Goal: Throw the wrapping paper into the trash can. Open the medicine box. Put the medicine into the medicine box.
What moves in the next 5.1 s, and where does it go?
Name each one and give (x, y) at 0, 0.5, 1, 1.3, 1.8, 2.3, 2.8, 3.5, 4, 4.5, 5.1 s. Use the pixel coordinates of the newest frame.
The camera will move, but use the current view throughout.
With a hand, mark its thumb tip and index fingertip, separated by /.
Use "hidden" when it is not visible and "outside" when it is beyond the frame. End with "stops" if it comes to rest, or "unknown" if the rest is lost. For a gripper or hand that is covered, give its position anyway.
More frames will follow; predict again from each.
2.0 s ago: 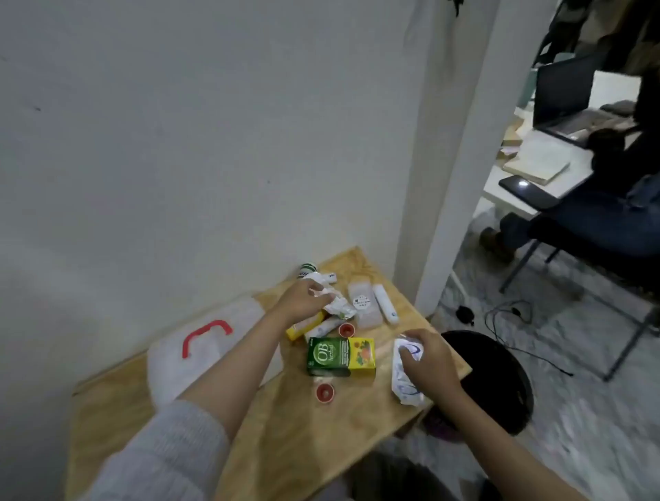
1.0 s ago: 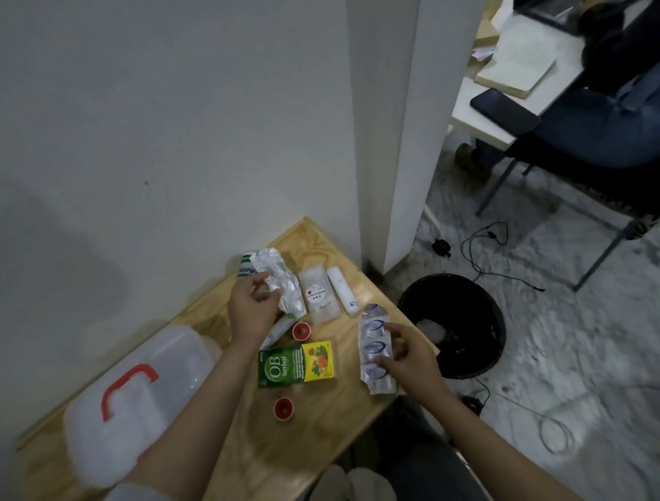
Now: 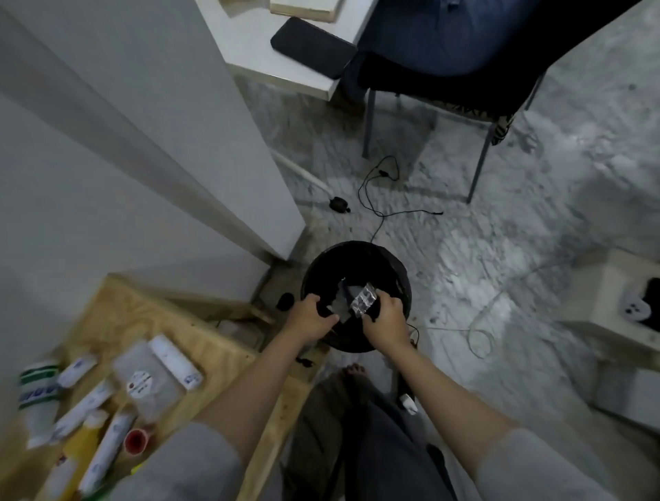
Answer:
left hand: (338, 313)/(318, 296) (304, 344)/(297, 319) outside outside outside outside outside outside outside outside outside
right hand: (364, 315)/(377, 290) (322, 325)/(326, 302) outside outside outside outside outside outside outside outside outside

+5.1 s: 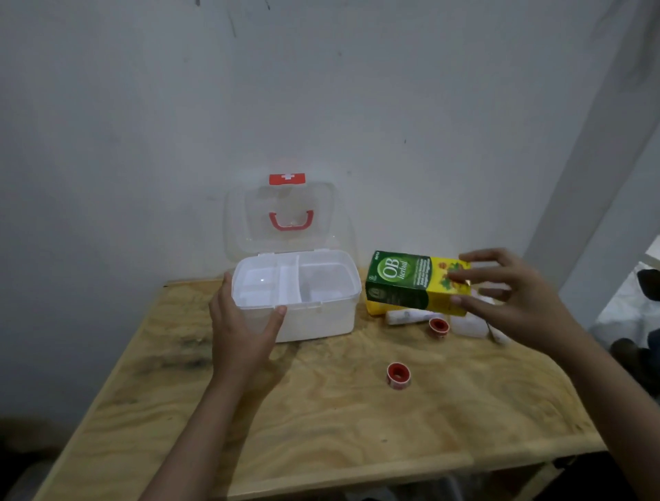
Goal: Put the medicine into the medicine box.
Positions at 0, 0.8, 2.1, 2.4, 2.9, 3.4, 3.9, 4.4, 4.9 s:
green and yellow medicine carton: (418, 283) (313, 278) (306, 285) stops
clear plastic case with round label: (469, 324) (469, 324) (469, 324) (457, 304) (465, 319) (410, 276) (329, 270) (310, 272) (299, 275)
left hand: (282, 306)/(228, 271) (277, 287)/(242, 261) (260, 286)/(229, 261) (268, 289)/(241, 266) (269, 290)/(243, 269) (278, 294)/(252, 273) (281, 294)/(256, 272) (277, 291)/(247, 268) (271, 291)/(241, 269)
right hand: (450, 301)/(445, 277) (323, 279)/(319, 270) (436, 306)/(441, 293) (454, 339)/(466, 326) (464, 348)/(481, 339) (424, 297)/(437, 287) (335, 272)/(343, 261) (311, 282)/(315, 268) (307, 283)/(298, 262)

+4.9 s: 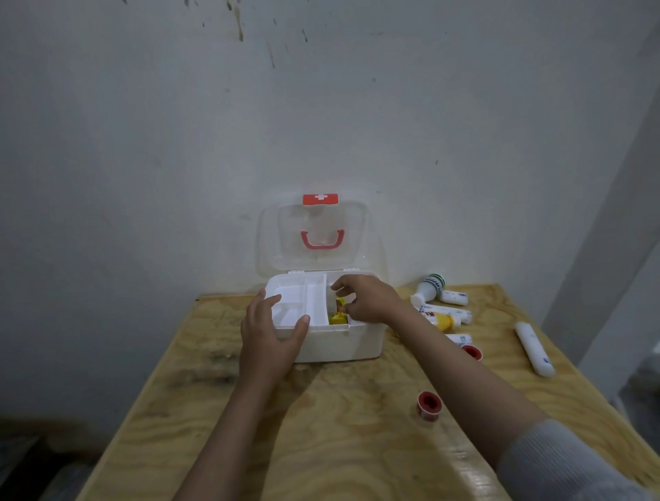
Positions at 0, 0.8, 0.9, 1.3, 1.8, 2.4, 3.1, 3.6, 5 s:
yellow bottle with white cap: (440, 321) (435, 326) (438, 327) (430, 323) (421, 266) (339, 317) (340, 312) stops
wrapped white gauze roll: (459, 339) (459, 339) (459, 339) (459, 339) (459, 339) (459, 339) (459, 339) (449, 336) (375, 312)
wrapped white gauze roll: (449, 313) (449, 313) (449, 313) (449, 313) (449, 313) (449, 313) (438, 312) (440, 316) (366, 301)
left hand: (307, 315)/(279, 292) (308, 317)/(294, 311) (312, 317)/(297, 312) (310, 317)/(292, 298) (312, 319)/(291, 294) (311, 316)/(279, 286) (304, 314)/(274, 284) (308, 316)/(278, 286) (312, 318)/(280, 289)
right hand: (342, 308)/(333, 287) (460, 321)/(446, 315) (465, 324)/(449, 315) (458, 325)/(447, 315) (440, 245)/(436, 238) (339, 305)/(336, 298) (445, 315)/(447, 303) (446, 341)/(447, 328) (383, 295)/(363, 285)

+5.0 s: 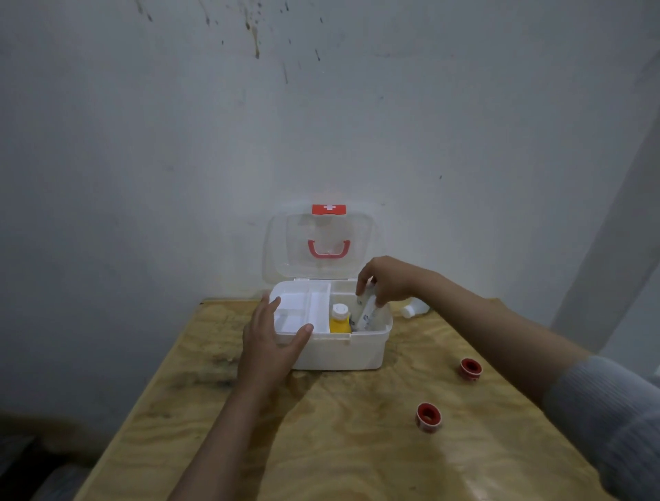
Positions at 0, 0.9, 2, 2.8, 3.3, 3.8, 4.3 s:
wrapped white gauze roll: (366, 312) (368, 291) stops
white bottle with green label: (417, 307) (415, 301) (378, 281) (362, 312) stops
long white bandage roll: (525, 355) (525, 355) (525, 355) (525, 355) (518, 349) (496, 327) (357, 288)
right hand: (378, 303)/(359, 293) (420, 301)/(409, 287) (390, 265)/(389, 254) (380, 303)/(380, 290) (520, 362)/(527, 355) (501, 340)/(504, 333) (363, 291)/(366, 284)

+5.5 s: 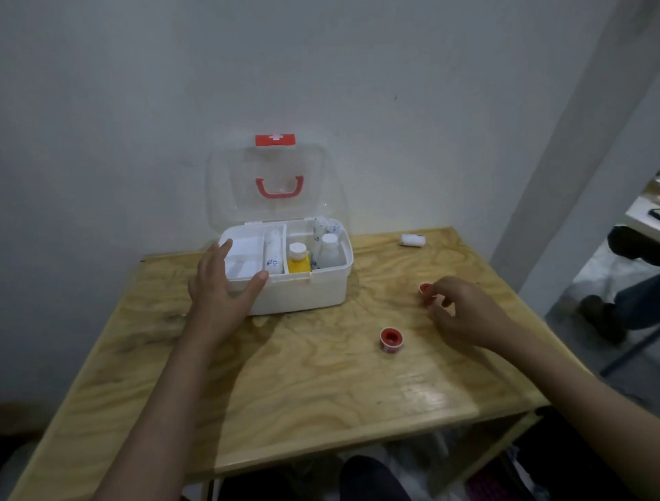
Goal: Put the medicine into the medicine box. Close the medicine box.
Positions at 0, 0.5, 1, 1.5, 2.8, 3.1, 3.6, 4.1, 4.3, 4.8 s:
red medical tape roll: (427, 292) (429, 322) (417, 336) (351, 244) (262, 235) stops
red medical tape roll: (391, 340) (391, 340) (410, 351) (331, 251) (246, 243) stops
small white bandage roll: (412, 241) (412, 241) (412, 241) (412, 241) (412, 241) (424, 238) (324, 200) (259, 269) stops
left hand: (262, 271)/(229, 238) (273, 278)/(244, 245) (278, 282)/(249, 250) (294, 290)/(256, 257) (279, 280)/(232, 249) (281, 281)/(234, 250) (288, 279)/(240, 249) (284, 282)/(236, 253) (282, 284)/(233, 255) (283, 277)/(234, 249)
right hand: (431, 307)/(422, 300) (426, 329)/(419, 320) (408, 364)/(403, 352) (329, 259)/(331, 248) (418, 249)/(419, 238) (425, 254)/(418, 250) (323, 221)/(320, 207) (265, 257)/(262, 248) (285, 189)/(285, 171) (291, 158)/(292, 140)

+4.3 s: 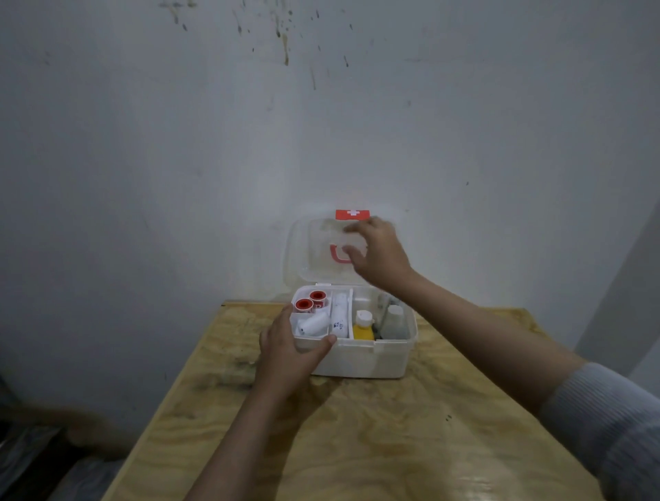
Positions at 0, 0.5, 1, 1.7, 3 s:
plastic medicine box with red handle: (353, 331) (352, 322) (348, 323) (355, 326) (358, 302)
left hand: (334, 335)/(292, 302) (335, 328)/(293, 296) (335, 339)/(268, 288) (335, 357)/(294, 302) (346, 314)/(313, 285)
right hand: (345, 246)/(346, 230) (352, 218)/(354, 202) (357, 319)/(361, 301) (358, 352)/(360, 333) (361, 313)/(370, 285)

